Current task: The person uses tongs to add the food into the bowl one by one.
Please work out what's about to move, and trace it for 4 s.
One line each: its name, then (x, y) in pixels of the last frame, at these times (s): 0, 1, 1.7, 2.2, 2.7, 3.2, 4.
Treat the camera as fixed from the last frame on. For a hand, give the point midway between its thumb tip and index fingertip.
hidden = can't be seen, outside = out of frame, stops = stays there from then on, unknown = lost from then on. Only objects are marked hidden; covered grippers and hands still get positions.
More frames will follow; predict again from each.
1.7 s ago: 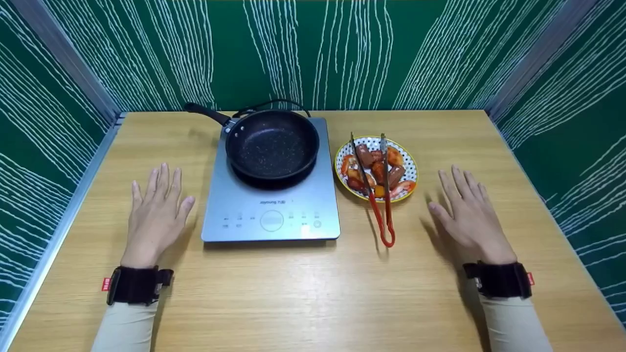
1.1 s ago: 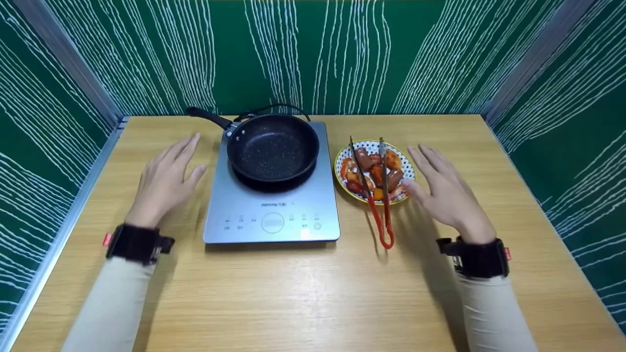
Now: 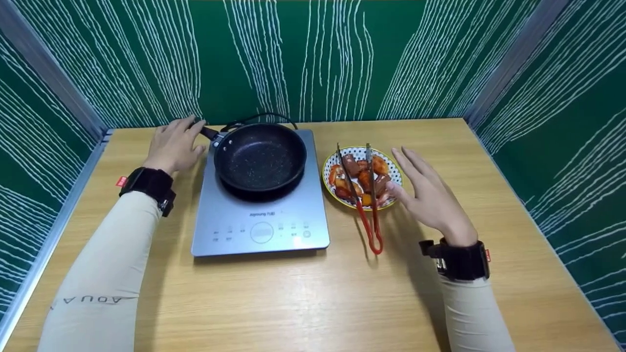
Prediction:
left hand: (217, 131) (209, 151) (209, 175) (215, 189) (221, 199) (225, 204) (227, 204)

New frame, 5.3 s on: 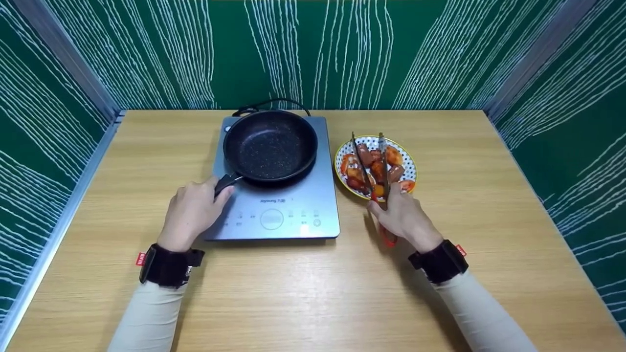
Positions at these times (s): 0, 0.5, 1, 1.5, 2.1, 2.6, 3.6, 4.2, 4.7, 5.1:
red-handled metal tongs: (378, 190) (396, 185) (404, 180) (415, 165) (423, 186) (424, 194) (425, 192) (430, 191) (422, 191) (420, 192)
right hand: (392, 194) (416, 192) (422, 182) (433, 171) (437, 191) (440, 199) (436, 195) (441, 193) (432, 194) (430, 195)

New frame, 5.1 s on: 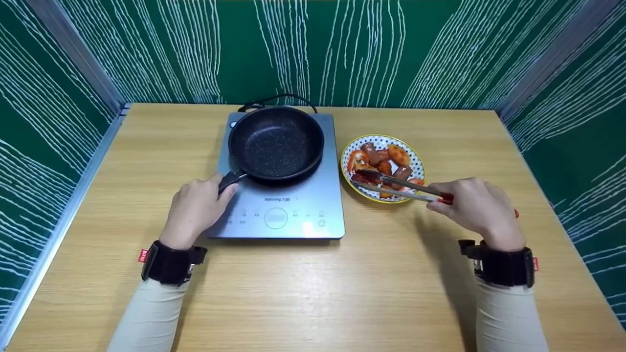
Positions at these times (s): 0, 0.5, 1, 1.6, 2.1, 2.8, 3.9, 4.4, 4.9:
red-handled metal tongs: (428, 195) (432, 193) (431, 190) (433, 185) (434, 175) (358, 139) (318, 141) (329, 137) (326, 139)
dark red chicken drumstick: (363, 180) (363, 177) (362, 174) (362, 169) (360, 148) (292, 123) (266, 135) stops
right hand: (438, 198) (442, 195) (441, 193) (445, 190) (445, 175) (377, 143) (330, 139) (346, 139) (343, 139)

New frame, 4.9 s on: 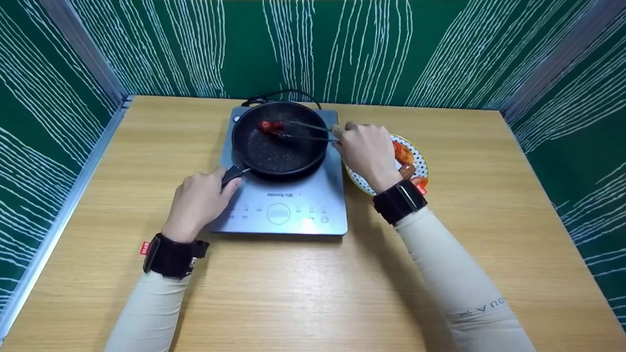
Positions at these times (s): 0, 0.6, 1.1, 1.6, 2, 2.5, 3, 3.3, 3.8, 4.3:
red-handled metal tongs: (331, 135) (386, 143) (435, 176) (436, 185) (435, 186) (436, 188) stops
right hand: (348, 135) (402, 145) (444, 179) (446, 191) stops

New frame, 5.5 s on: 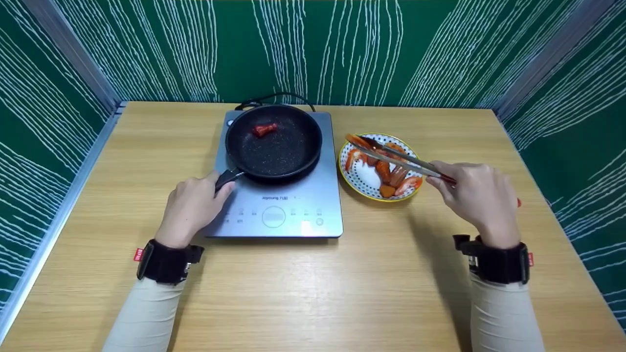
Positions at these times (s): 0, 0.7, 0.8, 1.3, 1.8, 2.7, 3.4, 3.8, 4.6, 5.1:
red-handled metal tongs: (430, 169) (377, 151) (366, 148) (340, 134) (337, 130) (346, 132) (366, 136) (431, 156) (446, 194) (441, 198)
orange grilled chicken wing: (360, 144) (309, 134) (303, 134) (285, 134) (285, 130) stops
right hand: (439, 171) (391, 152) (382, 150) (358, 133) (353, 129) (361, 127) (380, 136) (440, 156) (458, 198) (453, 202)

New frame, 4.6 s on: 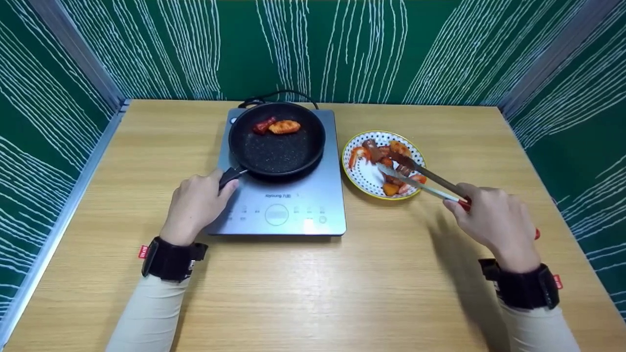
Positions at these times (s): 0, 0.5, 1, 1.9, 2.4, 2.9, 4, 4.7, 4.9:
red-handled metal tongs: (450, 193) (445, 197) (440, 198) (438, 199) (444, 196) (449, 191) (338, 145) (312, 136) (312, 136)
orange-brown meat chunk: (386, 165) (386, 165) (386, 165) (378, 167) (380, 163) (382, 152) (274, 135) (257, 138) (257, 137)
right hand: (462, 197) (457, 201) (453, 202) (451, 201) (456, 200) (461, 193) (358, 150) (327, 134) (328, 133)

